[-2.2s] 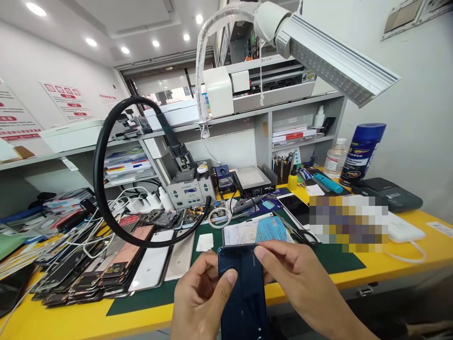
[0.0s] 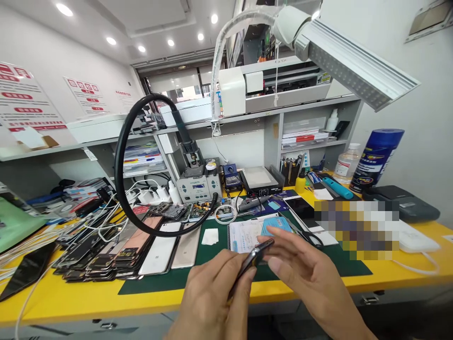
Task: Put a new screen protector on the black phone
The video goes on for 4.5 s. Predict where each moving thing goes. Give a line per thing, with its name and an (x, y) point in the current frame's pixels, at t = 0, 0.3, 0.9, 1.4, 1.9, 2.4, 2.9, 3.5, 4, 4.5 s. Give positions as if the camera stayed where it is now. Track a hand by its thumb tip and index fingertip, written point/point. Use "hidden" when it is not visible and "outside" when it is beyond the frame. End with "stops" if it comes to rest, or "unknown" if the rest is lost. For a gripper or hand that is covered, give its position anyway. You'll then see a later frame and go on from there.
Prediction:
black phone with blue back: (246, 265) (246, 247) (239, 250) (242, 241) (240, 238) (232, 202) (231, 196) stops
left hand: (247, 272)/(256, 267) (238, 269)/(256, 243) (234, 274)/(252, 248) (238, 285)/(259, 258) (235, 240)/(239, 241) (239, 203)/(240, 215) (235, 193)/(238, 200) (234, 198)/(239, 201) (234, 196)/(239, 199) (240, 205)/(243, 205)
right hand: (271, 254)/(265, 230) (293, 255)/(276, 230) (266, 278)/(261, 239) (266, 277)/(258, 225) (258, 266)/(259, 227) (247, 234)/(251, 211) (240, 215)/(240, 205) (245, 212)/(239, 207) (249, 202)/(242, 199) (252, 206)/(248, 201)

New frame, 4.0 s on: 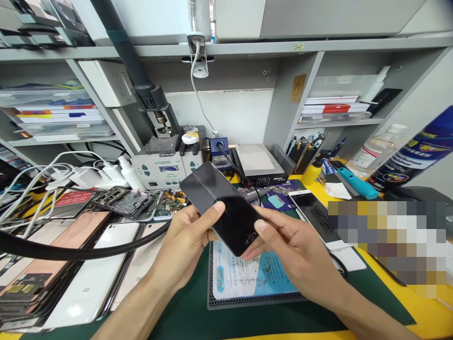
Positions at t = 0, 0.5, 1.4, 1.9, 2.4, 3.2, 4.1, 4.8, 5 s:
black phone with blue back: (222, 208) (222, 205) (228, 203) (234, 207) (234, 205) (236, 214) (239, 224) stops
left hand: (225, 204)/(233, 206) (237, 226)/(242, 224) (236, 222)/(237, 225) (239, 227)/(245, 218) (239, 229)/(240, 218) (241, 239)/(238, 233) (241, 246)/(236, 262) (243, 255)/(241, 258) (244, 254)/(242, 258)
right hand: (254, 220)/(239, 206) (259, 228)/(248, 211) (253, 236)/(246, 222) (245, 242)/(249, 233) (243, 248)/(246, 233) (248, 226)/(255, 235) (245, 245)/(248, 278) (248, 252)/(242, 275) (249, 254)/(248, 276)

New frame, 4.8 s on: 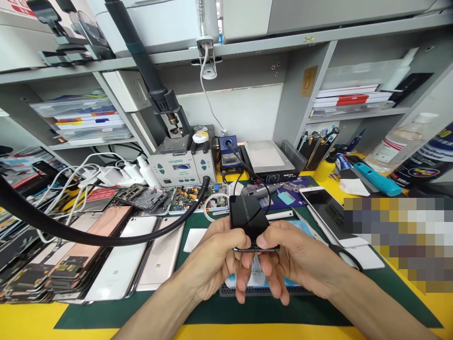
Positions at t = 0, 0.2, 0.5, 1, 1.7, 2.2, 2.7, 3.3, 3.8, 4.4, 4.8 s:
black phone with blue back: (251, 220) (250, 220) (251, 219) (252, 219) (252, 218) (252, 217) (253, 215) (254, 214) stops
left hand: (253, 246)/(252, 249) (253, 245)/(252, 249) (254, 247)/(253, 246) (258, 248)/(254, 247) (256, 251)/(257, 246) (259, 254)/(259, 226) (261, 258)/(258, 223) (260, 253)/(259, 214) (255, 265)/(259, 215) (262, 264)/(263, 225) (265, 265)/(269, 229)
right hand: (258, 243)/(252, 264) (259, 246)/(258, 266) (261, 247)/(260, 268) (262, 249)/(267, 271) (264, 251)/(272, 276) (269, 259)/(276, 279) (269, 262)/(278, 278) (270, 264)/(272, 272) (269, 261)/(269, 263) (265, 275)/(263, 262) (265, 263)/(267, 260)

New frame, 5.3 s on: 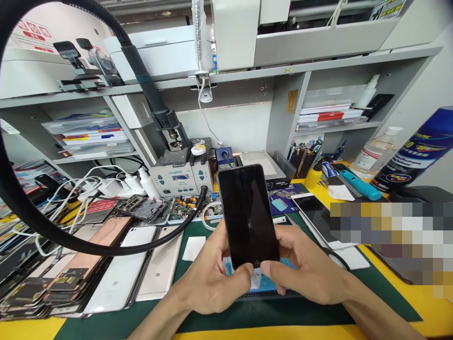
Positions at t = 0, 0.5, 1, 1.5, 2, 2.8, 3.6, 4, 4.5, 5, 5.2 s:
black phone with blue back: (248, 215) (247, 216) (249, 217) (247, 215) (249, 217) (230, 203) stops
left hand: (256, 265)/(255, 243) (251, 266)/(254, 241) (254, 266)/(254, 227) (253, 266)/(252, 235) (252, 271)/(253, 219) (248, 252)/(242, 221) (254, 234)/(246, 228) (252, 234)/(246, 230) (255, 234)/(249, 228) (258, 239)/(251, 231) (259, 239)/(253, 230)
right hand: (259, 268)/(260, 263) (260, 268)/(262, 264) (268, 272)/(255, 264) (261, 270)/(257, 263) (265, 279)/(265, 269) (276, 234)/(280, 241) (269, 217)/(264, 243) (261, 225)/(267, 241) (262, 227)/(269, 251) (263, 223)/(272, 252) (265, 225)/(270, 252)

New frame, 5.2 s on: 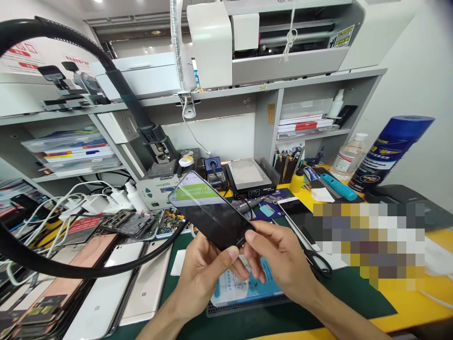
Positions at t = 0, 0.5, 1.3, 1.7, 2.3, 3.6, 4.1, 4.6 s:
black phone with blue back: (211, 212) (211, 211) (212, 211) (216, 216) (217, 219) (218, 237) (243, 249) (236, 254)
left hand: (240, 247)/(235, 238) (238, 245)/(234, 244) (237, 244)/(233, 243) (237, 248)/(233, 242) (229, 246)/(223, 220) (203, 255)/(200, 210) (233, 225)/(241, 224) (214, 207)/(219, 224)
right hand: (245, 232)/(251, 259) (244, 231)/(248, 259) (240, 233)/(245, 257) (250, 219)/(244, 249) (230, 246)/(233, 255) (236, 229)/(243, 254) (266, 240)/(256, 241) (239, 243)/(258, 250)

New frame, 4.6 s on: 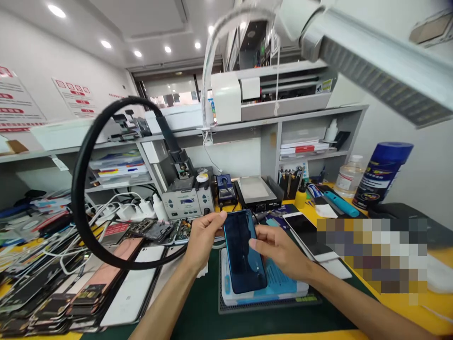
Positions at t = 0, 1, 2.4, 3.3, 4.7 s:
black phone with blue back: (244, 251) (244, 250) (248, 250) (249, 247) (265, 253)
left hand: (228, 213)/(231, 228) (234, 229)/(228, 240) (250, 239)/(245, 227) (252, 243)/(246, 232) (275, 269)/(277, 250)
right hand: (247, 242)/(262, 251) (252, 253)/(265, 265) (250, 242)/(274, 251) (253, 239)/(272, 252) (273, 217)/(269, 221)

